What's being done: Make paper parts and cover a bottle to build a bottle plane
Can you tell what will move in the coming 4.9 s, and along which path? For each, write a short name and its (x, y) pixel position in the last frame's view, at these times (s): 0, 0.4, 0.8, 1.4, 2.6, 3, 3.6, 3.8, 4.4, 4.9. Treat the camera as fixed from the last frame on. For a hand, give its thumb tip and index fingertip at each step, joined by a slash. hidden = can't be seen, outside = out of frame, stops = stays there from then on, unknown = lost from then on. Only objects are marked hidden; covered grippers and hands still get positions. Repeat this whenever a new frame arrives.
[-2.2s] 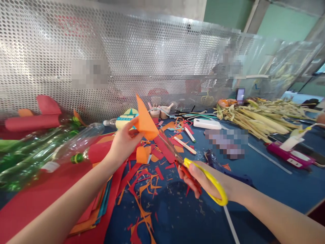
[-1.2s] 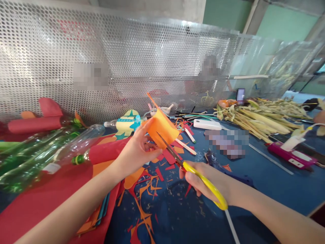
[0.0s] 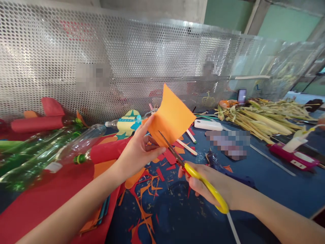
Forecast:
orange paper sheet: (171, 119) (170, 120) (168, 128) (175, 124) (164, 135) (169, 134) (176, 132) (162, 122) (159, 144) (188, 182)
left hand: (167, 149)/(155, 116) (166, 149)/(155, 116) (164, 149)/(153, 117) (164, 151)/(155, 118) (170, 157)/(157, 116) (171, 159)/(156, 116) (171, 158)/(157, 118) (160, 144)/(144, 112) (161, 150)/(162, 123) (143, 157)/(153, 139)
right hand: (184, 178)/(186, 185) (185, 179)/(187, 185) (184, 176)/(186, 184) (190, 175)/(184, 183) (192, 182)/(187, 186) (194, 182)/(187, 185) (190, 181)/(188, 185) (180, 173)/(192, 181) (183, 161)/(183, 147) (187, 158)/(187, 157)

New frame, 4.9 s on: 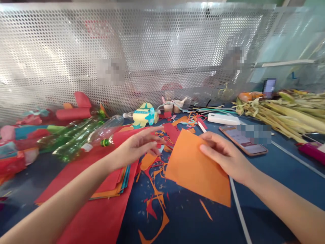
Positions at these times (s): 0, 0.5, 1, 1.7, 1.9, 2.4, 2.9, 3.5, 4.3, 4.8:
orange paper sheet: (197, 167) (194, 204) (207, 210) (212, 223) (207, 221) (201, 221) (201, 220) (200, 217) (195, 207) (176, 162)
small orange paper piece with a rounded end: (148, 161) (150, 162) (165, 165) (172, 179) (171, 176) (171, 177) (171, 176) (171, 176) (169, 180) (169, 180)
left hand: (156, 143)/(165, 128) (152, 161)/(159, 153) (161, 171)/(163, 176) (168, 187)/(173, 187) (170, 185)/(175, 189) (164, 184)/(174, 186) (168, 187)/(174, 191) (169, 188)/(175, 194) (171, 186)/(177, 173) (159, 154)/(157, 155)
right hand: (197, 146)/(197, 145) (183, 173)/(189, 180) (185, 178)/(188, 184) (189, 192)/(181, 196) (188, 189)/(180, 193) (185, 192)/(177, 196) (186, 190)/(177, 194) (186, 186)/(180, 195) (186, 182)/(186, 187) (198, 149)/(198, 152)

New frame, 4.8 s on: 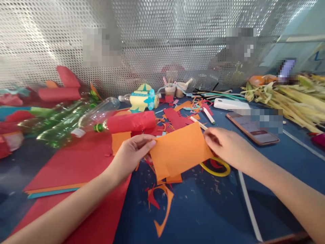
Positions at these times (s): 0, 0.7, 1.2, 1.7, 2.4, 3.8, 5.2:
scissors with yellow and red handles: (209, 161) (197, 148) (196, 139) (201, 143) (199, 144) (197, 153) (199, 162)
orange paper sheet: (180, 151) (163, 128) (155, 119) (143, 111) (156, 120) (147, 137) (147, 136)
left hand: (161, 142)/(158, 143) (144, 130)/(141, 131) (135, 124)/(131, 125) (126, 118)/(120, 120) (133, 123)/(130, 123) (144, 133)/(149, 131) (140, 133)/(146, 133)
right hand: (205, 137)/(203, 140) (204, 156)/(205, 154) (200, 148)/(203, 143) (206, 164)/(197, 155) (200, 164)/(205, 160) (199, 178)/(203, 169) (206, 187)/(212, 173)

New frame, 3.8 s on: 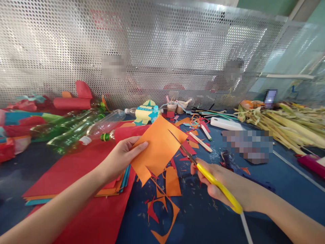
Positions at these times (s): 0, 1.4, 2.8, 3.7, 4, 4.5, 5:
scissors with yellow and red handles: (197, 165) (199, 172) (196, 174) (192, 173) (190, 174) (190, 166) (190, 147)
orange paper sheet: (156, 147) (156, 146) (160, 160) (159, 166) (157, 170) (152, 174) (122, 171)
left hand: (153, 144)/(156, 142) (148, 144)/(152, 144) (156, 153)/(159, 153) (159, 156)/(164, 158) (158, 159)/(164, 159) (155, 161)/(160, 162) (131, 153)/(133, 149)
right hand: (198, 188)/(202, 182) (205, 193)/(210, 185) (194, 194)/(206, 187) (191, 187)/(199, 187) (191, 191)/(195, 188) (182, 178)/(198, 180) (194, 155)/(196, 150)

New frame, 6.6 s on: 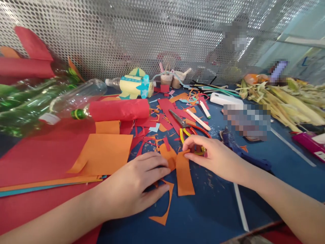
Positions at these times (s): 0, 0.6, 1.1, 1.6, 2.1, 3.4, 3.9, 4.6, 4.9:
orange paper strip: (184, 174) (190, 191) (192, 193) (190, 194) (192, 195) (190, 192) (179, 196) (172, 159) (171, 150)
left hand: (167, 183)/(176, 174) (167, 182)/(173, 172) (165, 179)/(177, 172) (164, 180)/(176, 175) (164, 180)/(176, 176) (165, 176)/(174, 167) (167, 170)/(172, 169) (162, 154)/(158, 155) (161, 151)/(154, 153)
right hand: (186, 156)/(184, 155) (179, 169)/(179, 173) (180, 173)/(177, 177) (183, 166)/(180, 168) (181, 164)/(180, 167) (182, 163)/(184, 166) (181, 169)/(176, 164) (186, 161)/(179, 156) (190, 151)/(182, 140)

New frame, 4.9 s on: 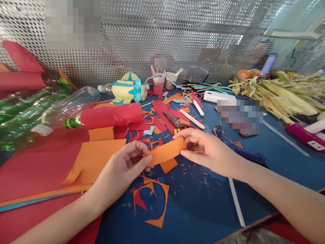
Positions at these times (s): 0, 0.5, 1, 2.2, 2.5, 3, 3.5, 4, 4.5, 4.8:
scissors with yellow and red handles: (179, 125) (179, 125) (179, 125) (178, 129) (178, 128) (178, 127) (177, 125) (186, 118) (184, 135) (186, 144)
orange paper sheet: (97, 160) (97, 160) (96, 170) (135, 137) (134, 131) (157, 157) (151, 144) (139, 127) (120, 97) (130, 101)
orange paper strip: (165, 152) (168, 151) (163, 134) (168, 136) stops
left hand: (153, 154)/(147, 156) (118, 135)/(118, 136) (108, 152)/(111, 149) (128, 136)/(126, 127) (130, 136)/(132, 132) (150, 152)/(155, 148) (147, 145)/(147, 138) (137, 131)/(140, 127) (120, 105)/(121, 105) (128, 108)/(132, 107)
right hand: (182, 152)/(175, 141) (182, 145)/(180, 146) (181, 138)/(175, 122) (184, 143)/(186, 132) (181, 140)/(182, 132) (178, 142)/(176, 147) (185, 138)/(186, 136) (192, 125)/(184, 127) (192, 150)/(184, 158) (194, 167)/(177, 160)

